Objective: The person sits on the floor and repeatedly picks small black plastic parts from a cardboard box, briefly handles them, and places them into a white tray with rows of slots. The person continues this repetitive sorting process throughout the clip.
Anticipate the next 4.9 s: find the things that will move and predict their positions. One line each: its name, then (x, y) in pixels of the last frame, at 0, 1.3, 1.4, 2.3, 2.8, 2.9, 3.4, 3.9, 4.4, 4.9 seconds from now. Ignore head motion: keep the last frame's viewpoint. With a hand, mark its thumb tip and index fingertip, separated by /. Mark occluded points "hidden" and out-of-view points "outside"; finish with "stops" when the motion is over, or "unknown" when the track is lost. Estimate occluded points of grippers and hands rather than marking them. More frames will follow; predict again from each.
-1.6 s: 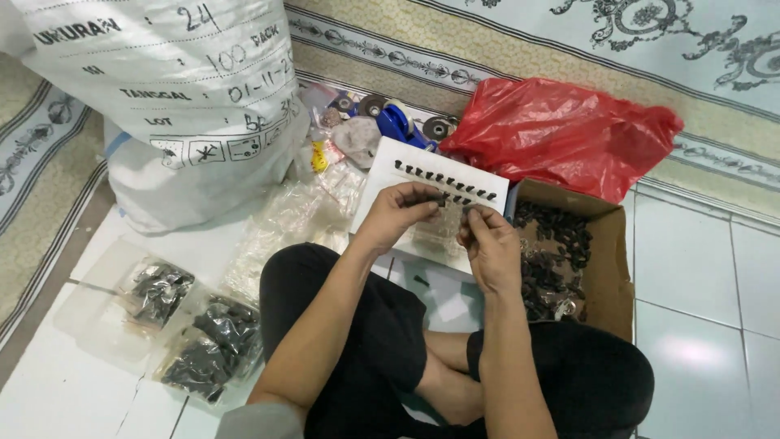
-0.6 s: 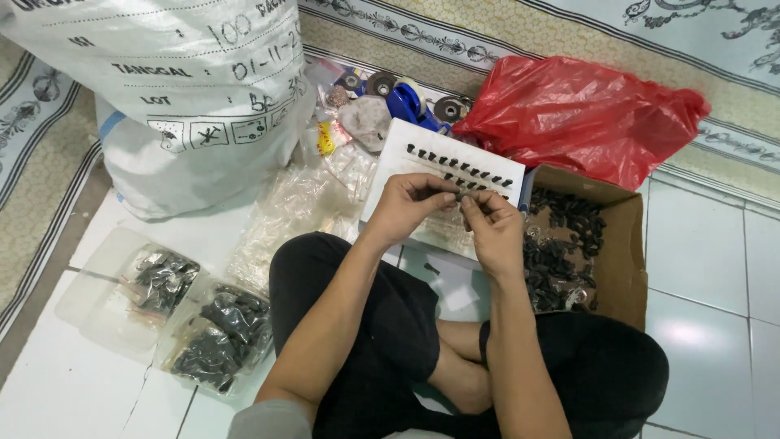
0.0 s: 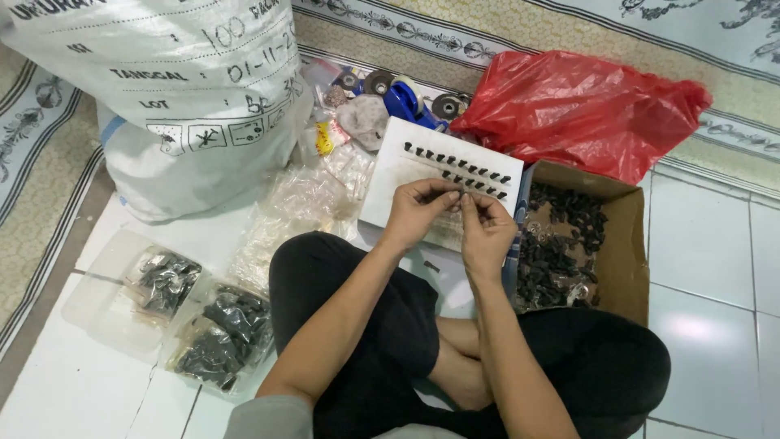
small black plastic part: (463, 191) (438, 169) stops
small black plastic part: hidden hidden hidden hidden hidden hidden hidden hidden (485, 193) (469, 183)
left hand: (458, 194)/(459, 184) (433, 191)/(431, 169) (434, 191)/(431, 170) (566, 249)/(566, 251) (558, 242)/(556, 248) (562, 242)/(558, 247) (566, 238)/(557, 235) (576, 238)/(574, 232) (476, 196)/(481, 185) (460, 184)/(465, 170)
right hand: (467, 195)/(464, 196) (443, 176)/(444, 169) (444, 175)/(443, 169) (572, 264)/(572, 261) (566, 252)/(560, 258) (563, 250)/(559, 257) (555, 242)/(555, 254) (573, 240)/(569, 250) (535, 214)/(529, 214) (486, 186)/(480, 190)

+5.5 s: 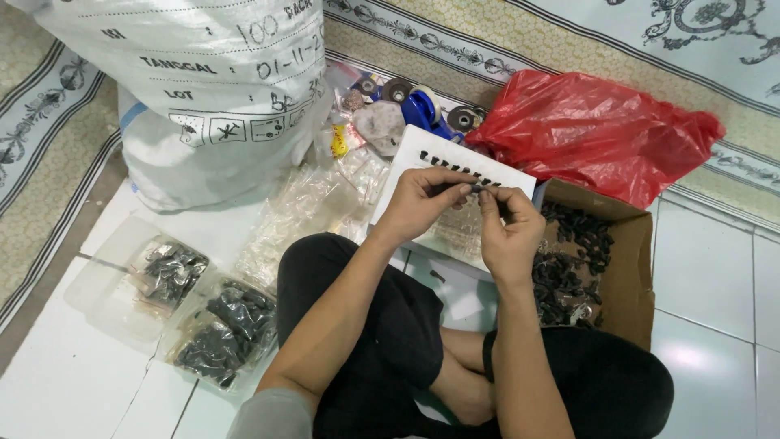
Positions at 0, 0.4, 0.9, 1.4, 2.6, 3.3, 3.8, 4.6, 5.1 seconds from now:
small black plastic part: (478, 188) (478, 187) (474, 173) (442, 169) (434, 177) stops
left hand: (470, 187)/(475, 176) (470, 185)/(475, 176) (467, 172)/(472, 163) (411, 197)/(410, 168) (424, 204)/(420, 186) (537, 254)/(537, 258) (534, 258)/(533, 262) (545, 241)/(542, 243) (559, 245)/(553, 233)
right hand: (486, 187)/(481, 194) (484, 192)/(484, 190) (480, 171)/(481, 168) (447, 170)/(448, 165) (525, 194)/(534, 186) (543, 273)/(549, 255) (551, 270)/(545, 262) (547, 250)/(545, 254) (580, 252)/(578, 251)

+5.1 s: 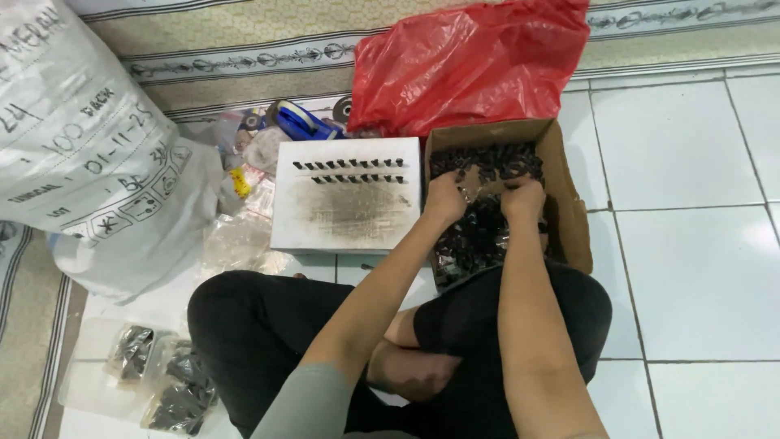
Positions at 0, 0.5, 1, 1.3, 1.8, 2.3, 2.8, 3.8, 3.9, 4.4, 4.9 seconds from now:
small black plastic part: hidden hidden hidden hidden hidden hidden hidden (483, 179) (480, 170) (332, 220) (266, 212)
left hand: (463, 192)/(460, 180) (461, 187)/(454, 179) (462, 178)/(460, 164) (467, 181)/(465, 171) (467, 183)/(468, 175) (468, 185)/(468, 178) (467, 187)/(468, 179) (479, 181)/(482, 175) (474, 177)/(480, 170) (328, 223)/(332, 205) (256, 217)/(250, 203)
right hand: (509, 185)/(509, 185) (526, 198)/(523, 199) (555, 208)/(557, 205) (527, 198)/(526, 191) (517, 196)/(512, 198) (517, 205)/(521, 208) (509, 202)/(509, 205) (493, 176)/(494, 172) (492, 172)/(494, 168) (370, 220)/(369, 219) (282, 209)/(283, 210)

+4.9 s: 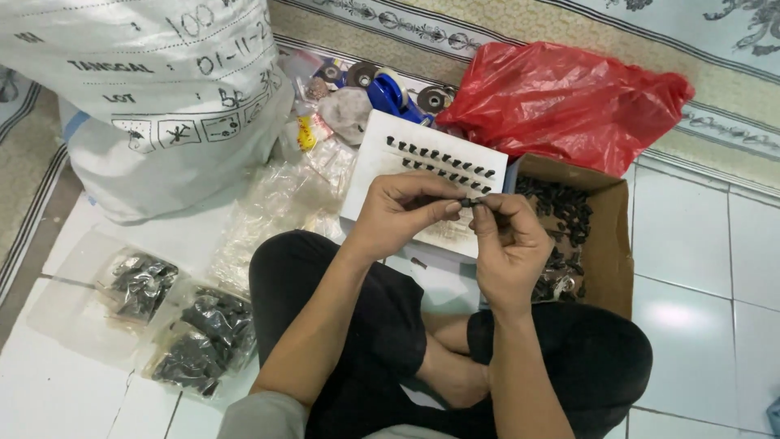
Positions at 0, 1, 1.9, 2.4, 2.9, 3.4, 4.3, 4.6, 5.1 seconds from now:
small black plastic part: (468, 202) (468, 203) (476, 206) (479, 204) (419, 134) (398, 153) stops
left hand: (462, 206)/(465, 190) (464, 201)/(469, 187) (473, 209)/(477, 195) (475, 207)/(478, 194) (375, 153)/(373, 123) (384, 181)/(380, 150) (389, 165)/(380, 150) (470, 193)/(472, 180) (533, 234)/(533, 237)
right hand: (481, 204)/(479, 205) (475, 202)/(474, 204) (489, 208)/(479, 211) (485, 207)/(481, 208) (422, 139)/(424, 128) (402, 158)/(402, 154) (428, 161)/(435, 147) (551, 210)/(556, 204) (534, 252)/(540, 248)

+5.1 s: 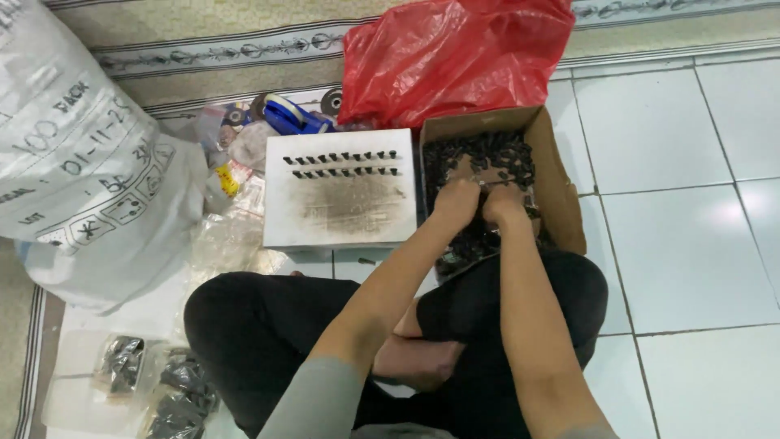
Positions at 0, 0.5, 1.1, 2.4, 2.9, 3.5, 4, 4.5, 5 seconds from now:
small black plastic part: hidden hidden hidden (308, 181) (310, 178) (335, 193) (331, 186) (278, 163) (285, 177)
left hand: (468, 196)/(468, 198) (468, 199)/(467, 203) (468, 194)/(476, 187) (301, 185)/(300, 173) (296, 182)/(296, 171) (328, 195)/(328, 186) (322, 191)/(323, 182) (257, 199)/(246, 175) (275, 198)/(268, 176)
right hand: (487, 210)/(495, 204) (496, 193)/(496, 196) (486, 189)/(491, 194) (335, 171)/(333, 175) (311, 176)/(312, 177) (333, 192)/(333, 196) (332, 186)/(331, 188) (274, 165)/(275, 158) (282, 176)/(284, 172)

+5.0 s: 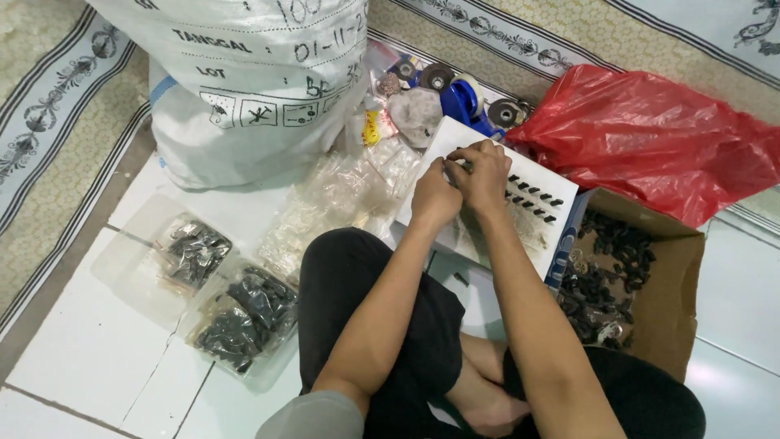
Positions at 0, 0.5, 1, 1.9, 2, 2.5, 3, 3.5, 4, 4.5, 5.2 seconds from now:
small black plastic part: hidden hidden hidden hidden hidden hidden (586, 257) (546, 245) (544, 250) (551, 241) (553, 241)
left hand: (450, 189)/(443, 160) (453, 188)/(445, 161) (454, 187)/(440, 159) (528, 260)/(540, 250) (533, 273)/(545, 264) (529, 272)/(538, 265) (552, 261)/(559, 249) (547, 245)/(548, 239) (548, 249)/(548, 246) (550, 246)/(553, 241) (554, 247)/(558, 239)
right hand: (446, 164)/(451, 161) (450, 168)/(454, 159) (469, 178)/(476, 165) (563, 297)/(573, 286) (570, 288)/(577, 275) (568, 268)/(575, 258) (587, 263)/(587, 254) (544, 253)/(547, 245) (542, 253)/(535, 251) (619, 279)/(620, 276) (616, 280)/(610, 287)

